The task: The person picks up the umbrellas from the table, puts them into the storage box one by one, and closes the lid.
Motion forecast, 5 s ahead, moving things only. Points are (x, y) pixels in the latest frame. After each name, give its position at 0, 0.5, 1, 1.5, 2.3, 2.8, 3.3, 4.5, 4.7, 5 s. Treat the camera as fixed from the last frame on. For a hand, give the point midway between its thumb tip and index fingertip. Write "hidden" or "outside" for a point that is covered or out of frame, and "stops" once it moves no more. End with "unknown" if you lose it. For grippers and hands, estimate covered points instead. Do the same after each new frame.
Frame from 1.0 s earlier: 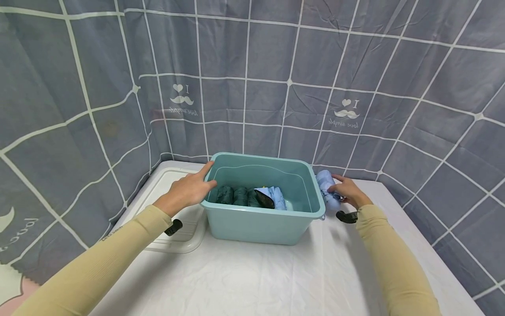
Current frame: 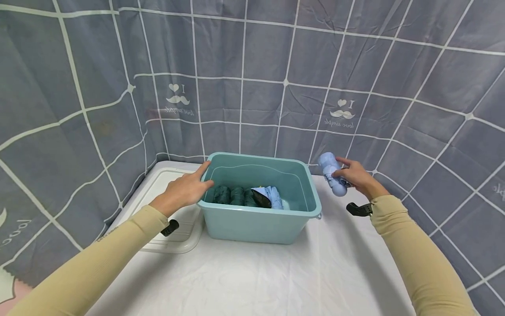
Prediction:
pale blue folded umbrella: (333, 174) (332, 170) (325, 169) (315, 171) (296, 182) (290, 189) (289, 196) stops
right hand: (332, 166) (330, 161) (321, 159) (308, 162) (287, 175) (282, 188) (282, 195) (276, 180) (278, 175) (283, 168)

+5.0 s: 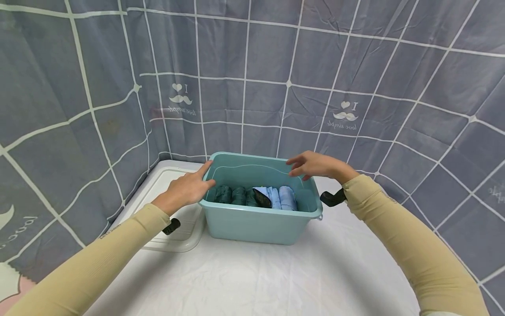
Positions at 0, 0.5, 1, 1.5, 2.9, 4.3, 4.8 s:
right hand: (285, 169) (299, 160) (311, 162) (316, 169) (309, 184) unknown

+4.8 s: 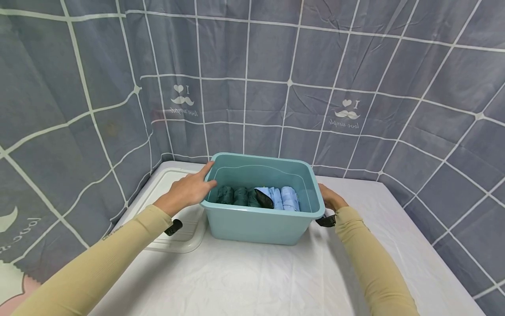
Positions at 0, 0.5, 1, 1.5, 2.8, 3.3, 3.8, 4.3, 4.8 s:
light blue folded umbrella with black trim: hidden (325, 212) (325, 204) (326, 191) (322, 165) (303, 166) (281, 173) (266, 184) (260, 187)

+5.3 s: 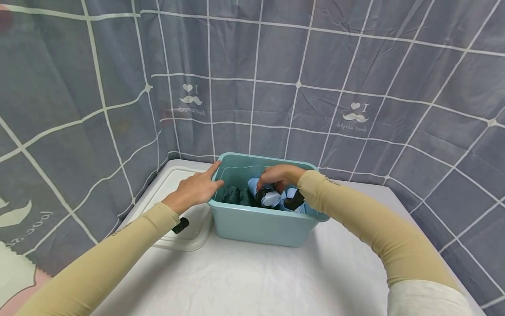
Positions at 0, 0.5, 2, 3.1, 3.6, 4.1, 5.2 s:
light blue folded umbrella with black trim: (263, 192) (259, 192) (253, 195) stops
left hand: (219, 170) (219, 169) (218, 169) (218, 169) (218, 169) (219, 169) (188, 176)
right hand: (254, 185) (251, 184) (273, 177) (308, 180) (314, 186) stops

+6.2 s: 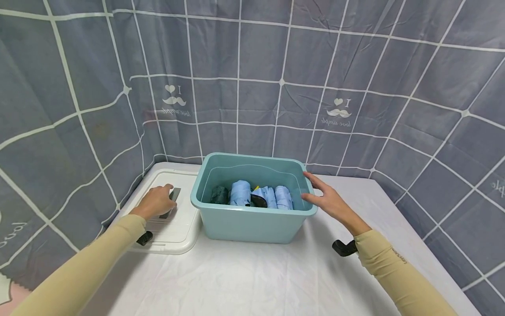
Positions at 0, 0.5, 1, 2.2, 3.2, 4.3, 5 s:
white box lid with gray handle: (166, 205) (167, 205) (167, 205) (163, 184) (162, 153) (207, 157) (232, 169)
left hand: (169, 195) (172, 197) (167, 200) (163, 176) (161, 146) (209, 148) (231, 161)

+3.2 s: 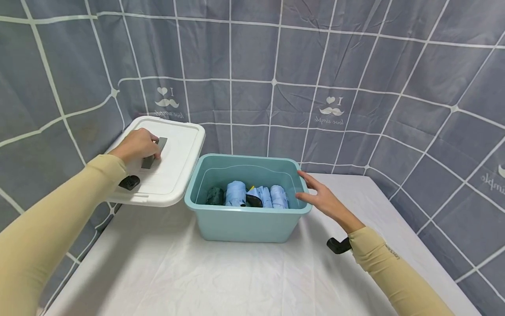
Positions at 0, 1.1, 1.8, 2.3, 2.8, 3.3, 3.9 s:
white box lid with gray handle: (154, 155) (199, 158) (223, 169) (236, 175) (244, 175) (247, 176) hidden
left hand: (154, 148) (202, 149) (225, 162) (236, 167) (244, 169) (235, 171) unknown
right hand: (295, 183) (295, 182) (296, 182) (296, 180) (292, 189) (294, 194) unknown

